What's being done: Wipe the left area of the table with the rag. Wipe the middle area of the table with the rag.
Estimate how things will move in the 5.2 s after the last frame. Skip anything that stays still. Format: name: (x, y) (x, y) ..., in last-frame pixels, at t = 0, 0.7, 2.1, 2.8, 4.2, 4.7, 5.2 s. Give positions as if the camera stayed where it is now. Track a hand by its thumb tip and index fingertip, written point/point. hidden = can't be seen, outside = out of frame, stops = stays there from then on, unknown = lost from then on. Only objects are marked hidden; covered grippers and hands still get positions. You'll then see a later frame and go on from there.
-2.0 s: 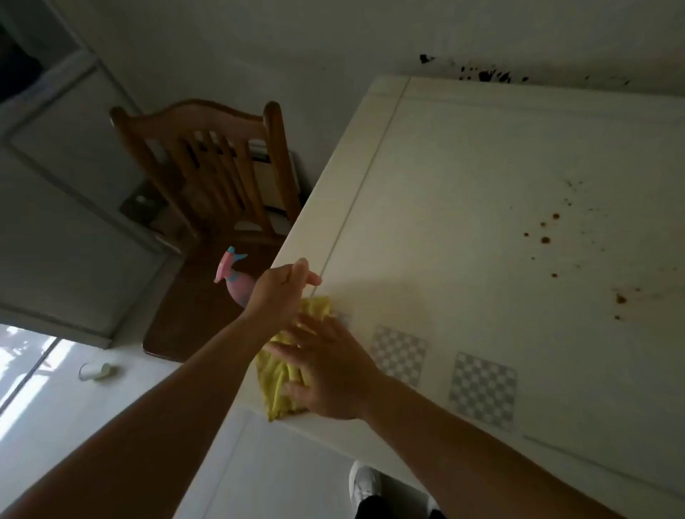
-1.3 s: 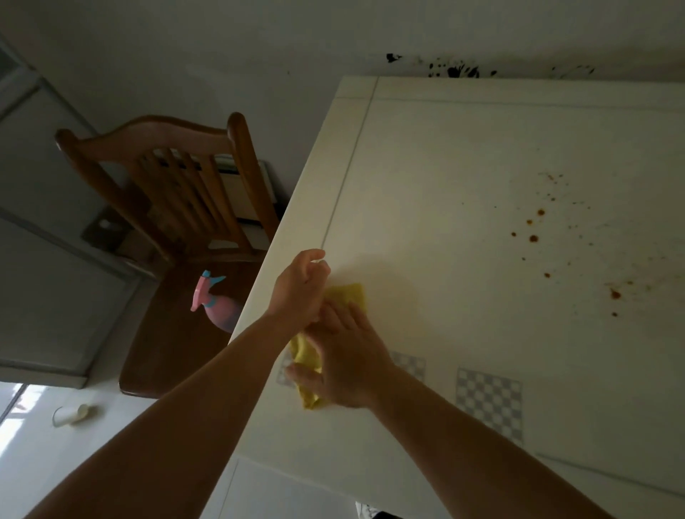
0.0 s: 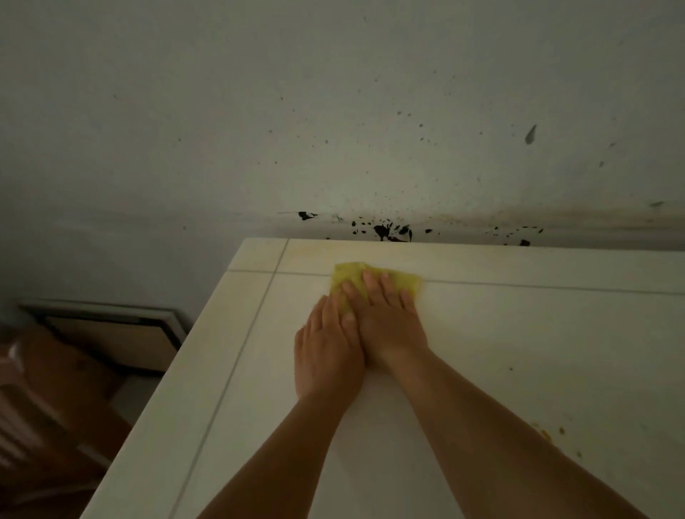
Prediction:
yellow rag: (372, 291) (505, 284) hidden hidden (593, 284) outside outside
left hand: (345, 314)/(339, 293) (354, 326)/(357, 316) outside outside (530, 368)/(520, 335) (538, 368)/(524, 343) (558, 391)/(536, 383)
right hand: (345, 314)/(345, 277) (500, 285)/(480, 259) unknown

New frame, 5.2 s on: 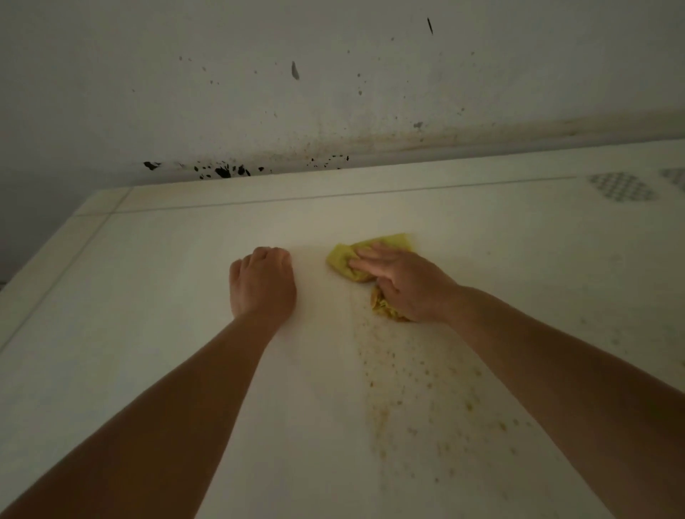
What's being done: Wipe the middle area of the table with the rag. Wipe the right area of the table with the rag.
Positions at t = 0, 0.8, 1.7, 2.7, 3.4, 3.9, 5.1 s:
yellow rag: (376, 270) outside outside (463, 233) (590, 189) (578, 279) outside
left hand: (281, 258)/(284, 261) outside outside (408, 332)/(373, 286) (425, 336)/(405, 306) (422, 346)/(405, 327) outside
right hand: (380, 274)/(350, 255) outside outside (450, 235)/(437, 212) (578, 190)/(571, 171) (582, 286)/(545, 258) outside

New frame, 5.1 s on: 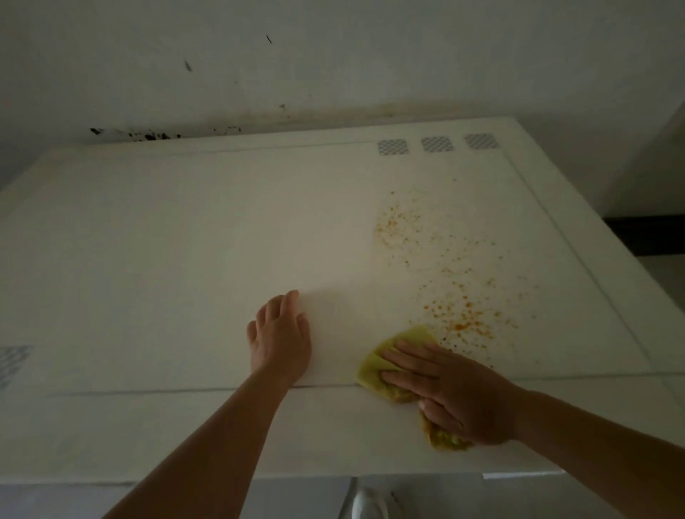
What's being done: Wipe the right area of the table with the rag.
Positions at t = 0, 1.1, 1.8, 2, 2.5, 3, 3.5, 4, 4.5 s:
yellow rag: (415, 381) (385, 160) (460, 138) (465, 140) (436, 174) (438, 265) (496, 380) (553, 350) (486, 198)
left hand: (299, 314)/(293, 291) (364, 168)/(358, 157) (366, 165)/(359, 156) (367, 164)/(360, 157) (369, 170)/(367, 168) (373, 232)/(374, 228) (429, 287)/(430, 273) (427, 271)/(427, 262) (444, 189)/(442, 179)
right hand: (415, 395)/(380, 365) (379, 158)/(373, 147) (453, 137)/(456, 124) (457, 141)/(458, 131) (432, 173)/(418, 166) (433, 271)/(418, 263) (491, 392)/(469, 375) (545, 357)/(524, 336) (485, 200)/(475, 193)

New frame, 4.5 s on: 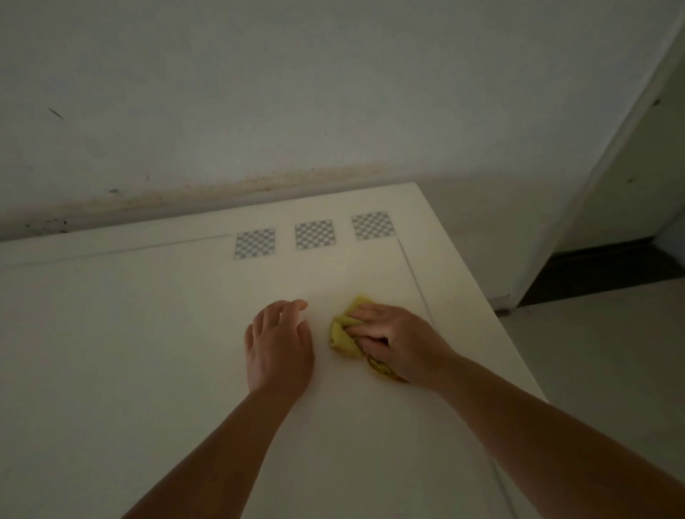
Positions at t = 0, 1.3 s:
yellow rag: (362, 336) (423, 290)
left hand: (302, 326)/(302, 305) (318, 280)/(322, 283)
right hand: (359, 343)/(347, 328) (423, 296)/(404, 274)

